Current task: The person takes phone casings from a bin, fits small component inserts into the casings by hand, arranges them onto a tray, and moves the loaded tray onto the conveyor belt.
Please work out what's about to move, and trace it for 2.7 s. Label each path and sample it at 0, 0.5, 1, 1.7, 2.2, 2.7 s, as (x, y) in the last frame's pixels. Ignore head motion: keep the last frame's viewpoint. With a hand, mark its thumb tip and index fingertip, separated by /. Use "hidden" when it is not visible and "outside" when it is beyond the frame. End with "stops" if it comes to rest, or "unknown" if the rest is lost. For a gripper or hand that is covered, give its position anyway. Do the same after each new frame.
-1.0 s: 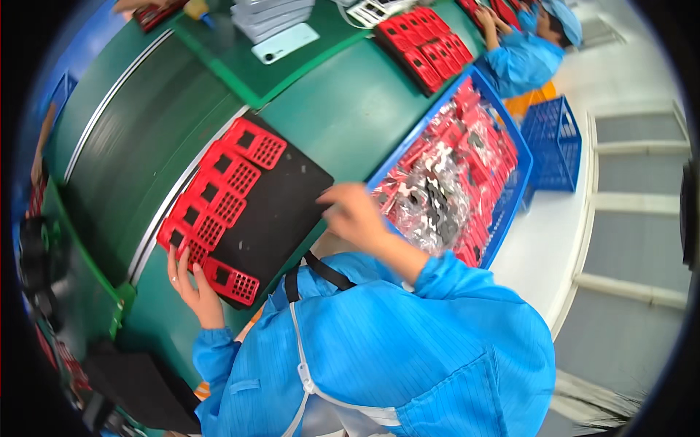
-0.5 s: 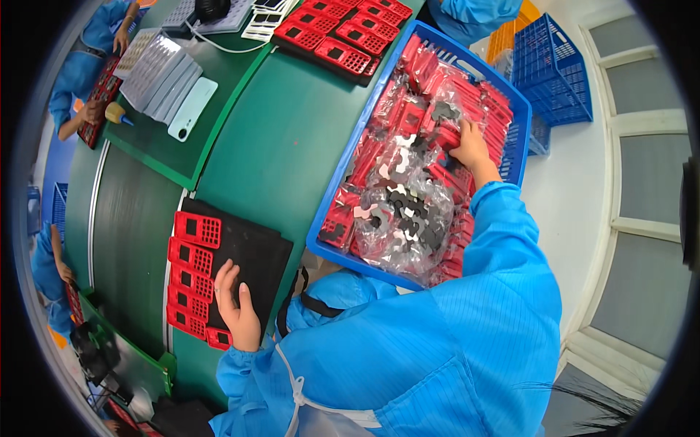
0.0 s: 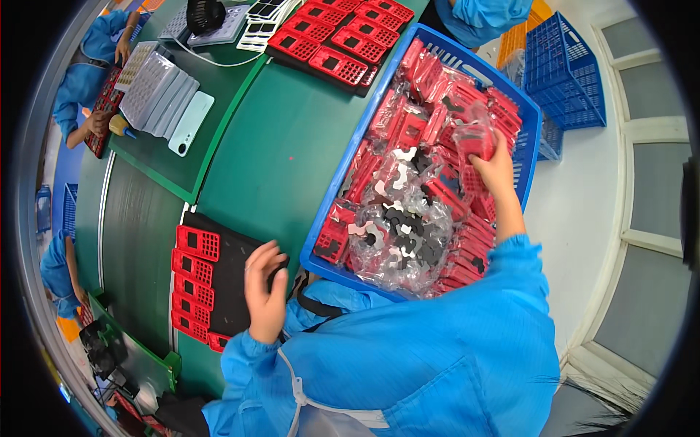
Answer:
stack of red phone casings: (475, 145) (383, 280) (375, 299) (336, 298) (332, 311) (327, 319)
clear plastic bag: (474, 137) (389, 267) (452, 190) (425, 186) stops
left hand: (285, 272)/(280, 249) (386, 238)/(402, 241) (375, 302)/(399, 268) (348, 321)/(335, 257) (342, 336)/(334, 271) (329, 334)/(294, 288)
right hand: (471, 157)/(490, 130) (416, 229)/(416, 227) (500, 161)/(498, 168) (396, 212)/(411, 223) (339, 262)/(355, 267) (363, 257)/(362, 250)

